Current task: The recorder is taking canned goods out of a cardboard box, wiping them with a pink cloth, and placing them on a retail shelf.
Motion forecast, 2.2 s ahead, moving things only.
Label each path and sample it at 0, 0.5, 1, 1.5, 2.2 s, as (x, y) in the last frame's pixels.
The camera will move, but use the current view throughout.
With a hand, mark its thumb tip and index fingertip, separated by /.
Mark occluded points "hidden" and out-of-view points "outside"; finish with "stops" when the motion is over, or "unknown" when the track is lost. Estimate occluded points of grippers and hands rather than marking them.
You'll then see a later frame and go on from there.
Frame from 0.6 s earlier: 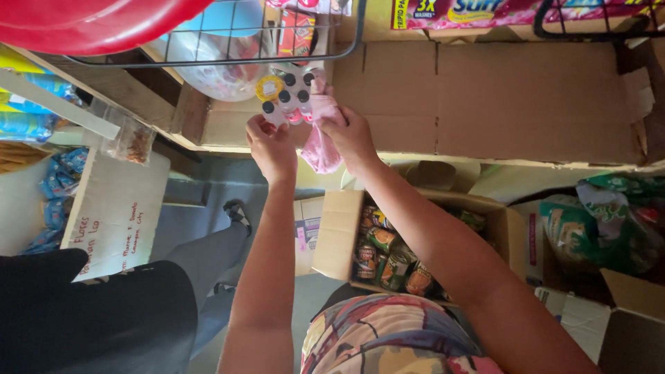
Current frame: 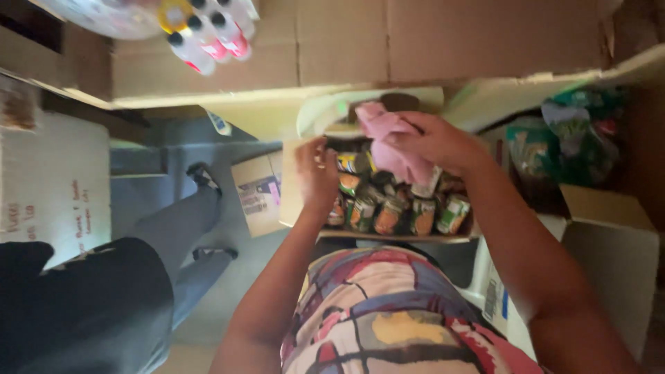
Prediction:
pink cloth: (393, 145) (451, 177) (422, 157) (445, 121) (455, 143)
food can with metal lid: hidden (424, 170) (419, 177) (427, 157) (436, 145)
left hand: (331, 153)/(324, 141) (433, 182)/(413, 166) (433, 182)/(424, 160) (430, 175)/(415, 142) (449, 163)/(452, 122)
right hand: (392, 141)/(385, 124) (449, 175)/(453, 165) (427, 158)/(431, 144) (445, 136)/(437, 128) (451, 146)/(455, 126)

